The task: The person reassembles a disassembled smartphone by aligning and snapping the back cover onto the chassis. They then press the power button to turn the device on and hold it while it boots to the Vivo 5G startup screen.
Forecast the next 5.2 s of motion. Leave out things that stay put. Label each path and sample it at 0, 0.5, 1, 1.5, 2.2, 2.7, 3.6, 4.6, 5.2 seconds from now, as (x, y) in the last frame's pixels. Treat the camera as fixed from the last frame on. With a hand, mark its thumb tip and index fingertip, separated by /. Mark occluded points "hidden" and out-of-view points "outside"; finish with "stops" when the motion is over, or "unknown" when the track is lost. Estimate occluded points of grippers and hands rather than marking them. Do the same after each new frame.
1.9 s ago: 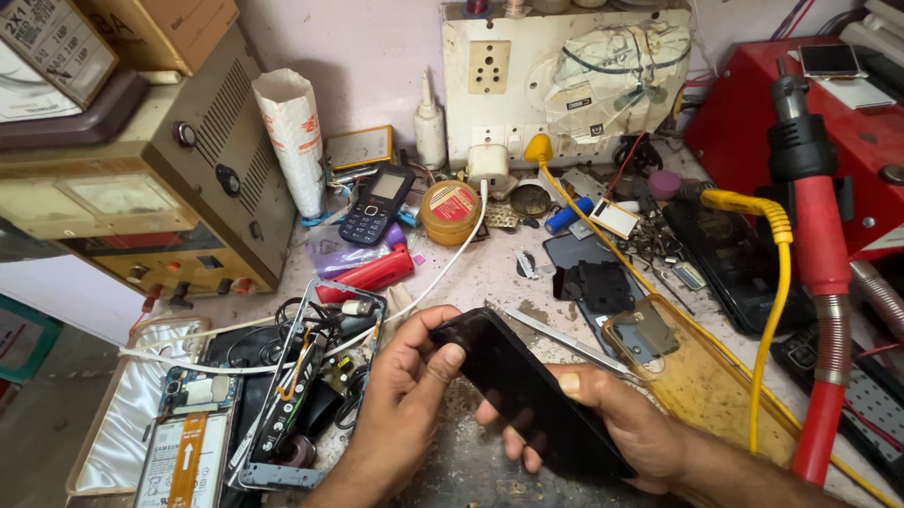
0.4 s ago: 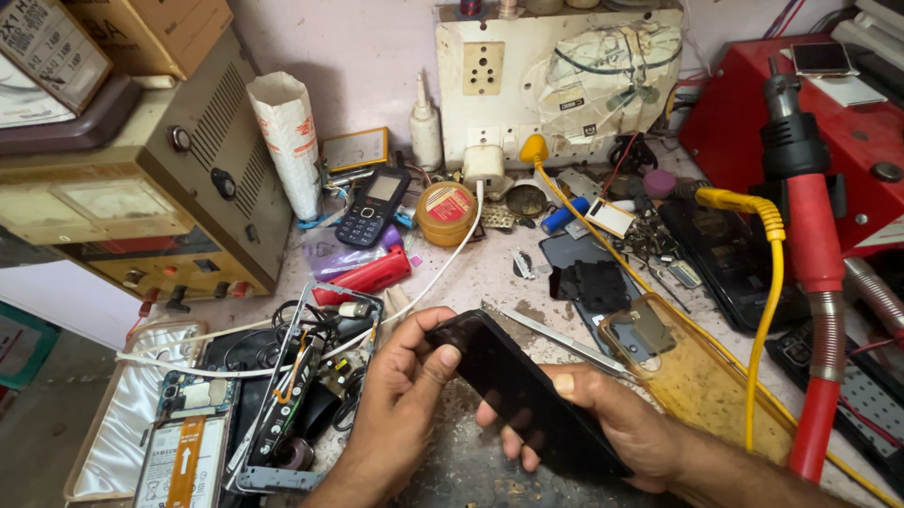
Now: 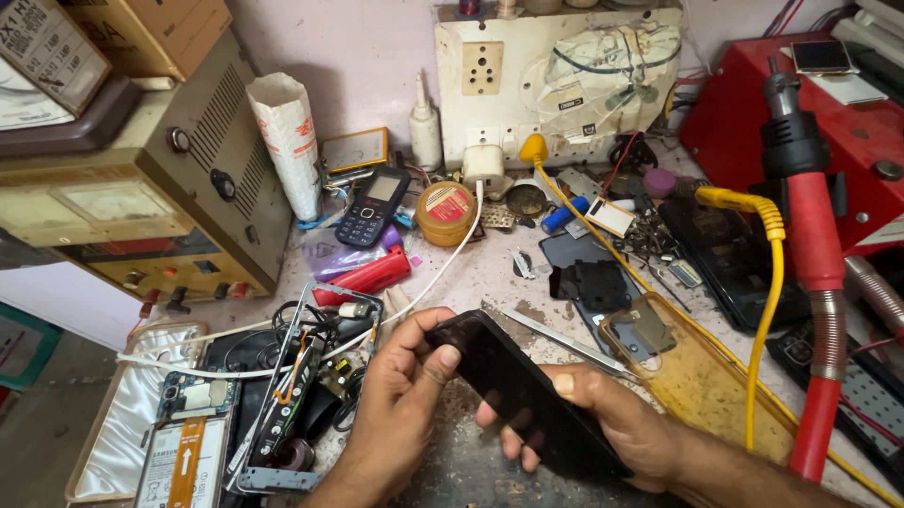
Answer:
Vivo smartphone with open back: (528, 395) (527, 396) (518, 394) (506, 372) (503, 384) (495, 386) (493, 390) stops
left hand: (457, 352)/(459, 322) (458, 352)/(460, 322) (452, 347)/(457, 319) (487, 432)/(438, 270) (506, 436)/(420, 291) (487, 444)/(414, 300) (488, 446)/(415, 300) stops
right hand: (572, 368)/(490, 402) (569, 370)/(491, 399) (564, 439)/(481, 401) (528, 444)/(536, 310) (527, 450)/(506, 334) (518, 459)/(504, 334) (517, 462)/(509, 334) (512, 463)/(506, 339) (510, 475)/(489, 367)

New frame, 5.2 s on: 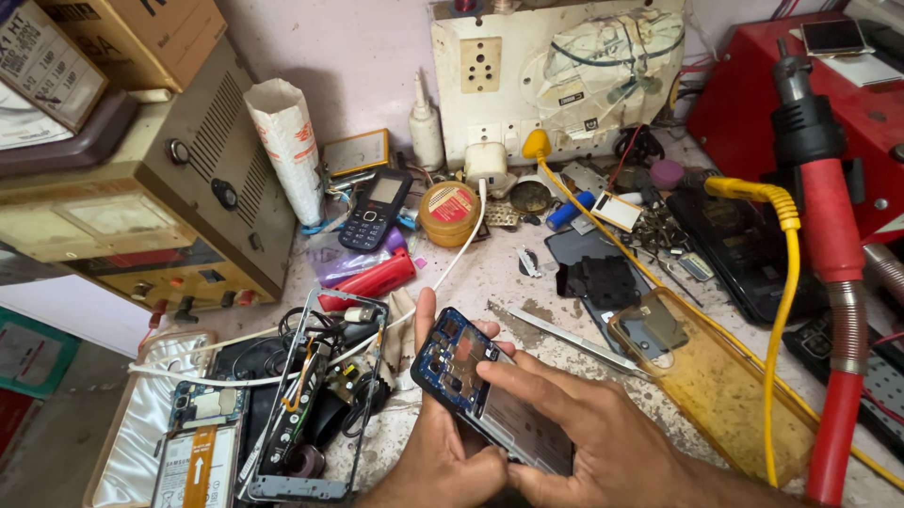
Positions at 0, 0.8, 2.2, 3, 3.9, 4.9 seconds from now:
Vivo smartphone with open back: (494, 395) (493, 399) (484, 389) (472, 388) stops
left hand: (488, 446)/(423, 305) (492, 462)/(449, 305) (499, 430)/(401, 307) (482, 423)/(402, 313) (484, 418)/(406, 315) (483, 427)/(409, 310)
right hand: (517, 477)/(493, 367) (511, 496)/(488, 398) (521, 454)/(473, 383) (503, 450)/(457, 380) stops

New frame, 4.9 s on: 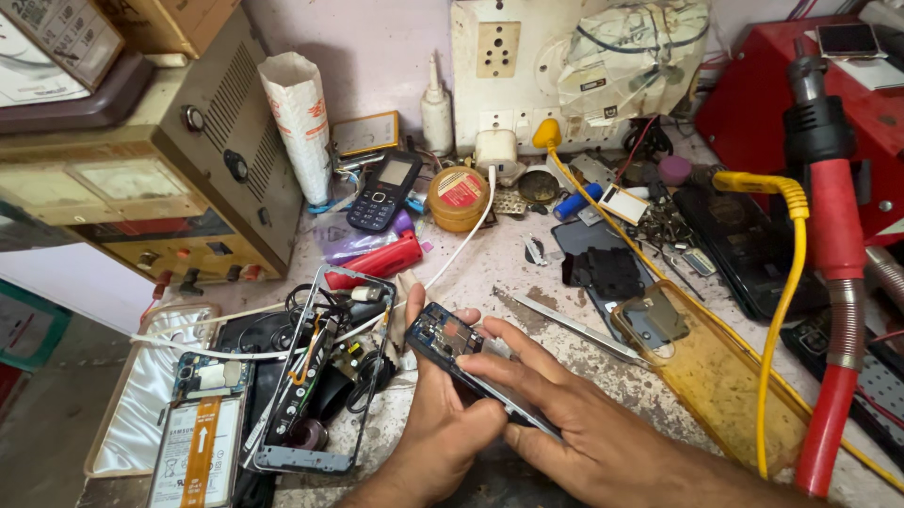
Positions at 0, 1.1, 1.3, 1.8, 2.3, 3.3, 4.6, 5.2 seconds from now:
Vivo smartphone with open back: (483, 371) (482, 371) (483, 371) (483, 370) (484, 373) (484, 373) (503, 351) (526, 344)
left hand: (491, 408)/(418, 290) (497, 403)/(421, 293) (496, 404)/(420, 293) (498, 404)/(422, 294) (495, 412)/(425, 288) (488, 416)/(426, 286) (491, 399)/(439, 287) (462, 330)/(459, 286)
right hand: (511, 435)/(466, 363) (509, 436)/(468, 363) (512, 437)/(468, 363) (509, 436)/(467, 364) (509, 439)/(470, 366) (519, 441)/(469, 365) (544, 417)/(503, 332) (573, 386)/(509, 319)

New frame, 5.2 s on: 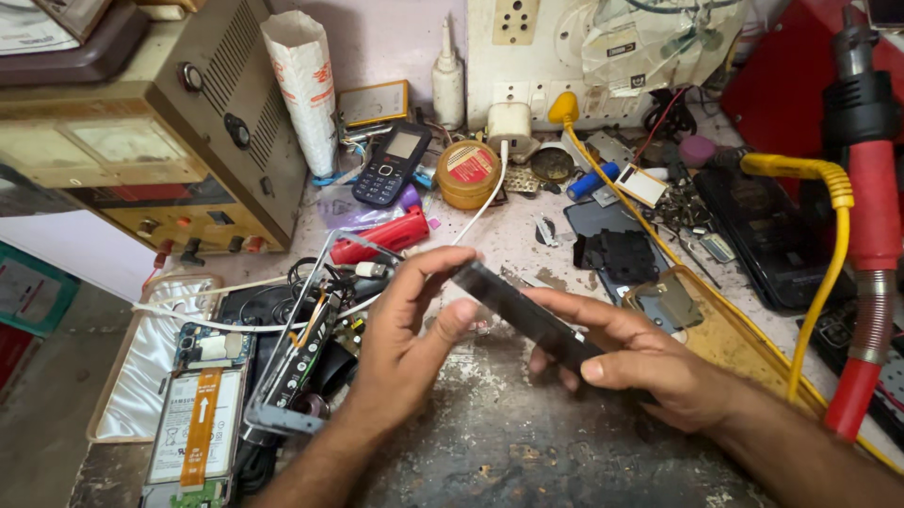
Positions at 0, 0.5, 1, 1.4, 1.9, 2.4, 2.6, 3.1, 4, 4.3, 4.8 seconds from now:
Vivo smartphone with open back: (537, 325) (542, 304) (538, 298) (536, 299) (541, 282) (547, 342) (521, 291) (531, 328) (419, 427) (488, 421) (560, 430)
metal tweezers: (584, 309) (584, 309) (584, 309) (584, 309) (584, 309) (584, 309) (584, 309) (571, 358) (541, 468) (561, 396) (563, 336)
gray hollow phone frame: (328, 336) (331, 335) (331, 335) (331, 335) (328, 329) (356, 347) (343, 356) (357, 346) stops
left hand: (469, 308)/(468, 261) (465, 310)/(462, 239) (481, 307)/(497, 273) (480, 304)/(490, 272) (484, 338)/(451, 230) (509, 353)/(516, 331) (460, 292)/(457, 274) (464, 311)/(458, 302) (339, 359)/(358, 337) (434, 373)/(444, 351) (509, 394)/(505, 372)
right hand: (585, 370)/(519, 298) (570, 363)/(561, 264) (568, 360)/(562, 266) (561, 360)/(559, 268) (567, 347)/(596, 232) (645, 357)/(566, 323) (673, 229)/(625, 252) (627, 332)/(619, 312) (566, 497)/(531, 461) (580, 433)/(559, 388) (587, 351)/(557, 294)

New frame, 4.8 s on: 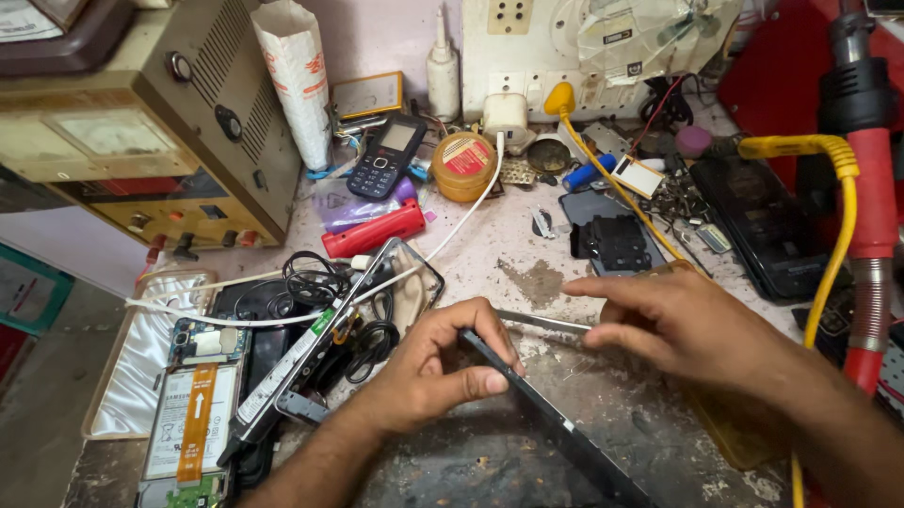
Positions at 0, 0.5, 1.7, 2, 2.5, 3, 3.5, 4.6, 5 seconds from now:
Vivo smartphone with open back: (555, 421) (568, 428) (561, 385) (561, 385) (563, 387) stops
metal tweezers: (558, 326) (666, 255) (628, 284) (634, 282) (645, 279) stops
left hand: (504, 385)/(500, 364) (520, 396)/(520, 376) (527, 382)/(507, 354) stops
right hand: (583, 342)/(552, 285) (613, 314)/(611, 305) (586, 329)/(586, 328) (585, 338)/(586, 330) (582, 341)/(589, 331) (581, 339)/(586, 329) stops

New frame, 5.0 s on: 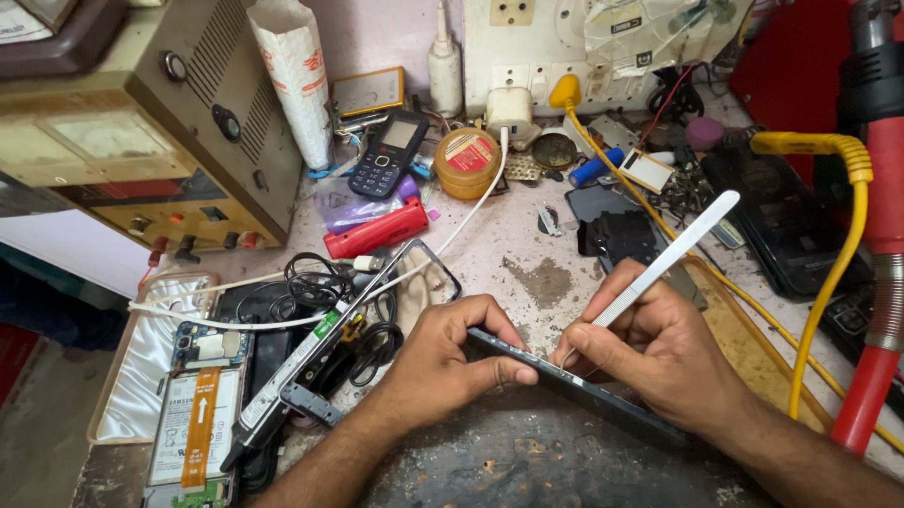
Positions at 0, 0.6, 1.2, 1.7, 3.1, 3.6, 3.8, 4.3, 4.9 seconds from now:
Vivo smartphone with open back: (576, 385) (576, 385) (574, 385) (575, 385) (533, 297) (513, 326) (514, 341) (519, 364) (521, 372)
metal tweezers: (651, 275) (651, 276) (573, 284) (558, 294) hidden hidden hidden (533, 285) (533, 285)
left hand: (532, 380)/(514, 354) (533, 380)/(513, 353) (535, 380)/(517, 353) (536, 379)/(521, 351) (471, 287)/(484, 262) (477, 306)/(491, 283) (469, 297)/(479, 263) (497, 333)/(502, 292) (492, 333)/(492, 310)
right hand: (585, 334)/(591, 323) (585, 334)/(593, 323) (592, 307)/(592, 279) (577, 318)/(585, 291) (577, 328)/(552, 296) (590, 344)/(560, 319) (573, 365)/(550, 348) (572, 392)/(548, 363) (577, 401)/(553, 370)

